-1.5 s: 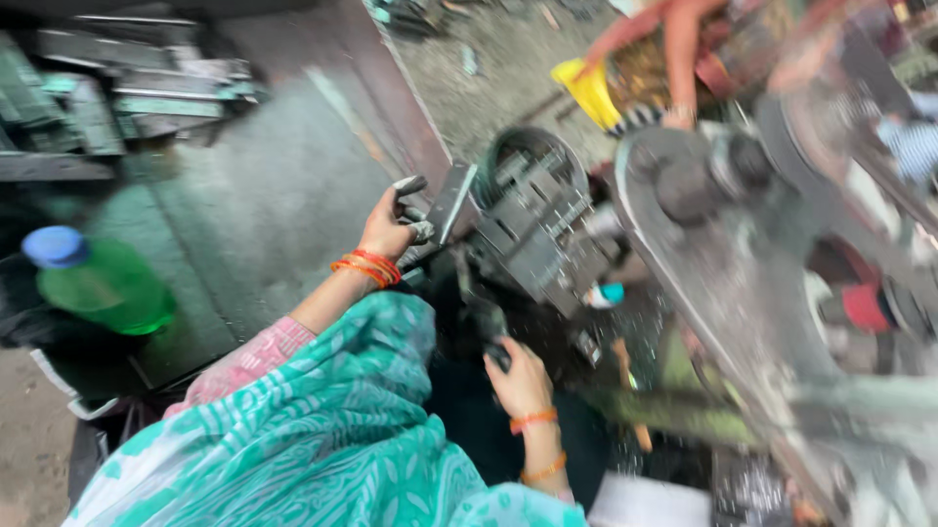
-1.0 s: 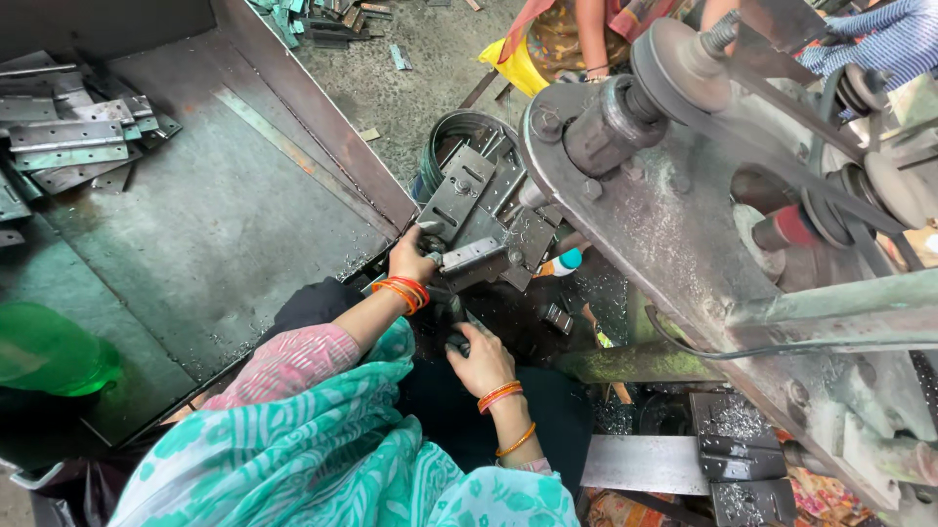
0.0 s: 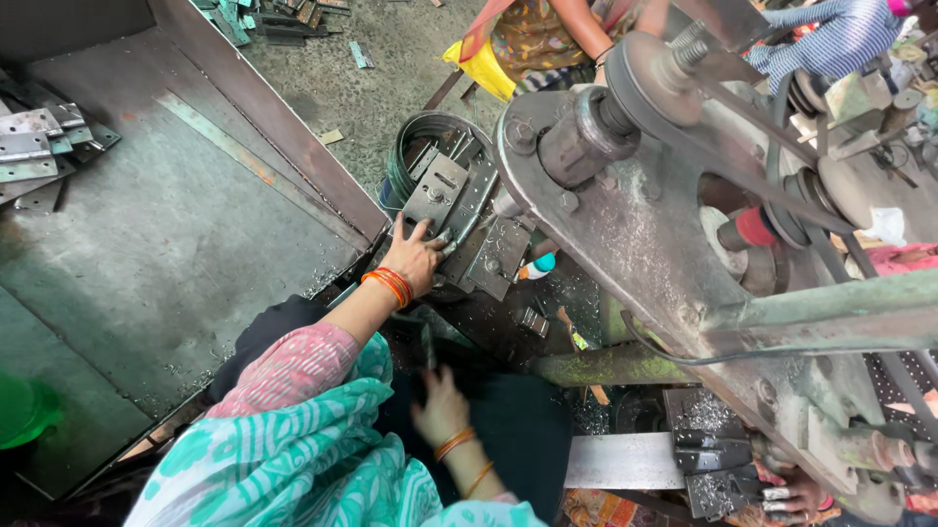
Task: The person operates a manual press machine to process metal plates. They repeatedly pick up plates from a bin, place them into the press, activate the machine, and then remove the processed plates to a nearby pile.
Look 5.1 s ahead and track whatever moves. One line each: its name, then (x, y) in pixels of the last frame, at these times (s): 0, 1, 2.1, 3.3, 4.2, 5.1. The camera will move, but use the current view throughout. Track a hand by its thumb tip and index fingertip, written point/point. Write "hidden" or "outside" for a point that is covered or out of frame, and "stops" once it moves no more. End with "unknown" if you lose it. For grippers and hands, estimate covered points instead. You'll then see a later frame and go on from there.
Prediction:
steel hinge plate with holes: (467, 222) (465, 221) (477, 194) (470, 281) (462, 237) (469, 226)
bent metal press lever with black grip: (428, 344) (431, 334) (419, 342) (434, 337) (435, 324) (426, 348)
left hand: (437, 279)/(444, 254) (443, 255)/(443, 249) (456, 235)/(455, 226) (438, 264)/(441, 247) (432, 277)/(441, 257) (444, 257)/(445, 246)
right hand: (414, 400)/(424, 365) (423, 384)/(433, 349) (398, 399)/(409, 373) (483, 309)/(502, 287) (427, 377)/(442, 338) (410, 409)/(416, 373)

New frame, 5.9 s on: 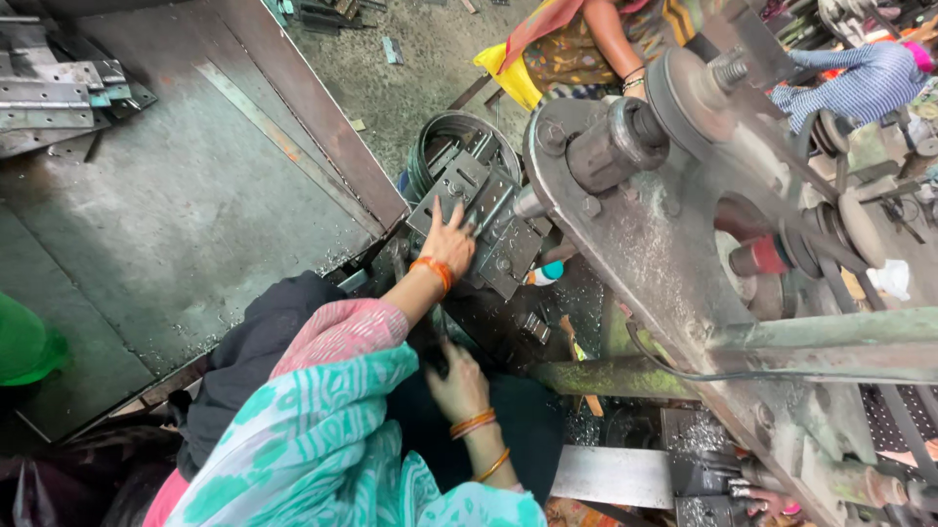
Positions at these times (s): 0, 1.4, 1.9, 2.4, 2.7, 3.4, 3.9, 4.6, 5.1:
steel hinge plate with holes: hidden (77, 106) (177, 205) (472, 252) (488, 238) (493, 236) (493, 234) (491, 226) (497, 225)
bent metal press lever with black grip: (438, 325) (457, 322) (450, 315) (452, 317) (455, 319) (440, 342) (439, 344) (434, 344) (431, 353)
left hand: (467, 250)/(466, 242) (122, 136)/(112, 118) (221, 208)/(233, 184) (446, 279)/(465, 269) (442, 292)/(451, 279) (453, 272)/(461, 259) (459, 265)/(458, 256) (463, 267)/(460, 259) (476, 257)/(474, 250)
right hand: (429, 373)/(440, 342) (482, 364)/(488, 345) (467, 359)/(475, 339) (451, 348)/(459, 333) (450, 350)/(457, 332) (416, 399)/(428, 365) (419, 393)/(431, 365) (407, 407)/(421, 372) (410, 403)/(428, 370)

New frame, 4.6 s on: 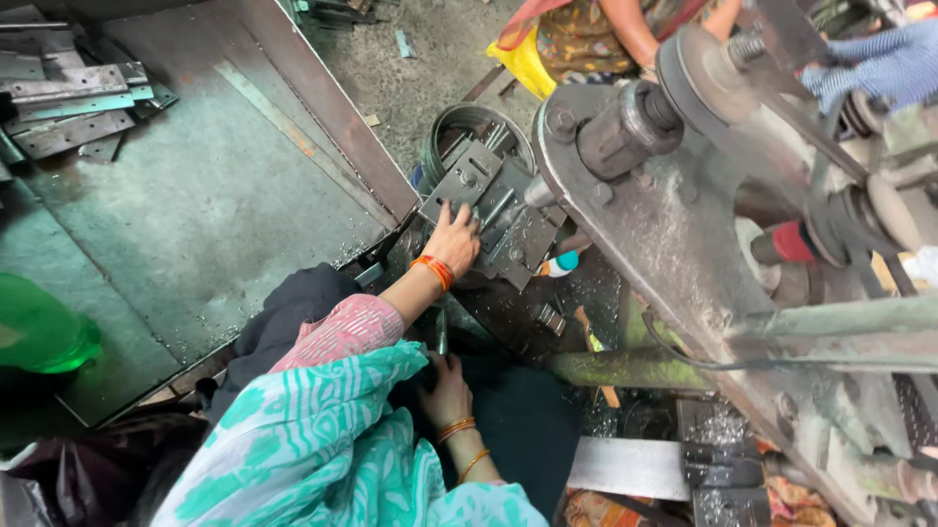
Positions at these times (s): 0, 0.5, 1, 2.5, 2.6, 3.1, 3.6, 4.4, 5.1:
steel hinge plate with holes: (497, 211) (503, 209) (503, 203) (511, 194) (514, 193) (493, 210) (471, 239) (488, 272) (494, 233)
bent metal press lever with black grip: (441, 331) (438, 339) (449, 314) (438, 339) (440, 340) (448, 313) (447, 320) (445, 329) (461, 313)
left hand: (469, 253)/(466, 245) (483, 242)/(480, 235) (477, 238)/(477, 230) (487, 232)/(486, 221) (487, 231)/(486, 222) (469, 252)/(462, 249) (441, 278)/(448, 262) (440, 242)/(441, 219) (464, 275)/(474, 247)
right hand: (416, 393)/(429, 358) (418, 389)/(435, 357) (441, 355)/(456, 329) (416, 380)/(430, 349) (410, 387)/(425, 359) (435, 355)/(440, 334) (429, 362)/(440, 338) (507, 302)/(523, 290) (443, 361)/(463, 326)

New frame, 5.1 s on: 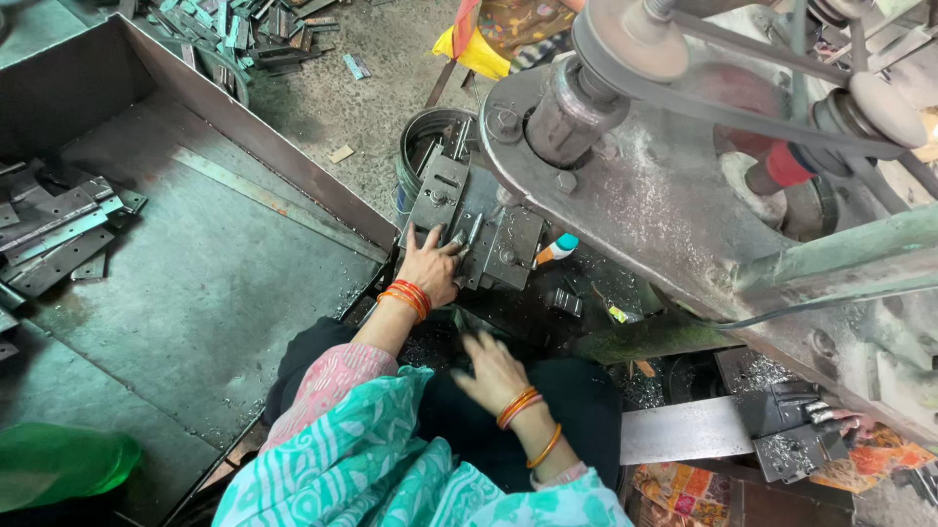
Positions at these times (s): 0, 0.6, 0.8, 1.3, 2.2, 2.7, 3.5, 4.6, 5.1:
steel hinge plate with holes: (472, 234) (471, 228) (474, 220) (473, 218) (475, 207) (474, 203) (477, 202) hidden hidden
steel hinge plate with holes: hidden hidden hidden hidden hidden hidden hidden (222, 345) (342, 247)
bent metal press lever with black grip: (462, 322) (460, 328) (460, 327) (459, 332) (453, 332) (455, 329) (459, 345) (446, 318) (454, 313)
left hand: (456, 284)/(458, 254) (452, 269)/(455, 254) (455, 259)/(454, 251) (459, 256)/(455, 246) (461, 246)/(461, 238) (461, 248)/(458, 233) (462, 248)/(459, 239) (246, 345)/(206, 329) (325, 255)/(302, 220)
right hand: (457, 374)/(467, 334) (457, 386)/(465, 351) (459, 380)/(465, 348) (456, 384)/(462, 352) (455, 387)/(460, 355) (453, 382)/(459, 349) (469, 386)/(475, 349) (461, 358)/(467, 334) (457, 357)/(462, 333)

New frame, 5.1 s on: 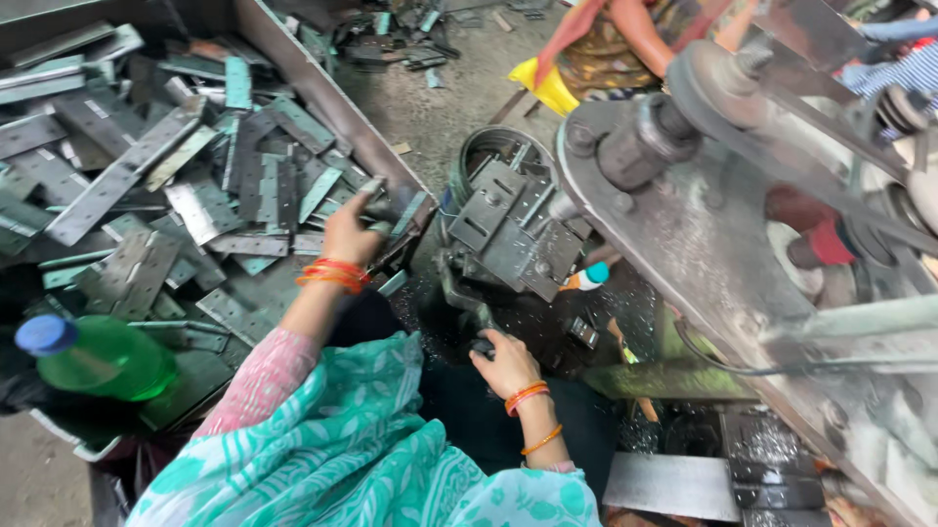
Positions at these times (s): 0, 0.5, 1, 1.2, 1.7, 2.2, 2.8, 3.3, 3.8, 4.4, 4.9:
steel hinge plate with holes: (399, 222) (510, 250) (514, 245) (521, 238) (521, 231) (527, 225) (528, 231) (539, 215) (540, 207) (521, 230) (516, 228)
bent metal press lever with black grip: (481, 313) (482, 322) (475, 337) (468, 350) (469, 348) (477, 328) (473, 348) (475, 344) (469, 350) (479, 331) (473, 321)
left hand: (382, 225)/(372, 189) (484, 299)/(480, 276) (485, 275)/(491, 262) (487, 279)/(495, 261) (496, 262)/(495, 256) (507, 253)/(505, 250) (504, 266)/(504, 257) (512, 248)/(510, 244) (512, 245)/(510, 238) (492, 269)/(490, 263) (493, 271)/(498, 241)
right hand: (473, 354)/(482, 334) (470, 358)/(478, 338) (459, 389)/(471, 361) (446, 403)/(457, 374) (451, 397)/(466, 364) (469, 375)/(481, 349) (457, 391)/(471, 362) (459, 391)/(469, 362) (448, 398)/(457, 369) (464, 374)/(475, 349) (455, 370)/(469, 342)

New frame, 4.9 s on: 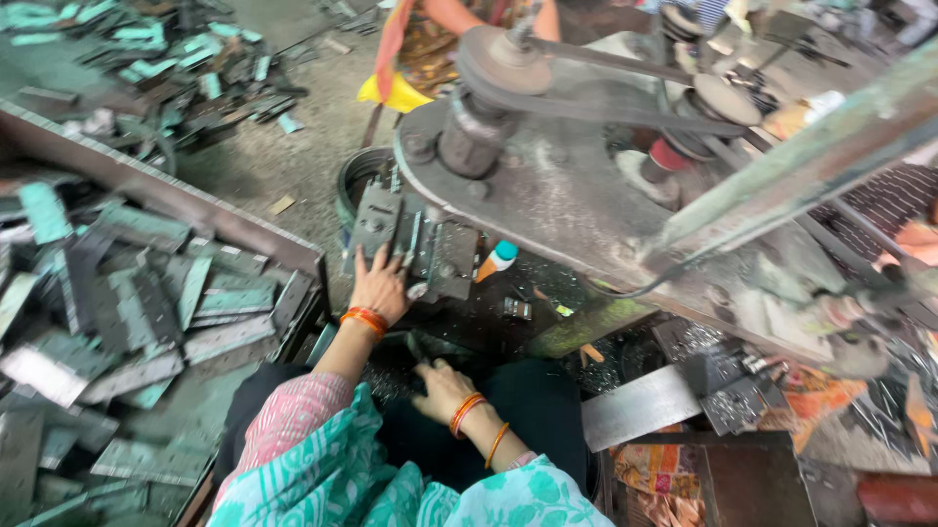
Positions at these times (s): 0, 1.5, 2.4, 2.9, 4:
steel hinge plate with holes: (415, 246) (426, 282) (426, 262) (422, 252) (426, 224)
bent metal press lever with black grip: (415, 347) (431, 352) (427, 369) (423, 379) (425, 357)
left hand: (411, 294)/(405, 265) (399, 276)/(391, 249) (413, 300)/(413, 284) (411, 288)/(410, 281) (417, 268)/(416, 260)
right hand: (415, 401)/(418, 369) (451, 318)/(450, 300) (427, 421)/(429, 384) (420, 438)/(422, 403) (432, 412)/(430, 378)

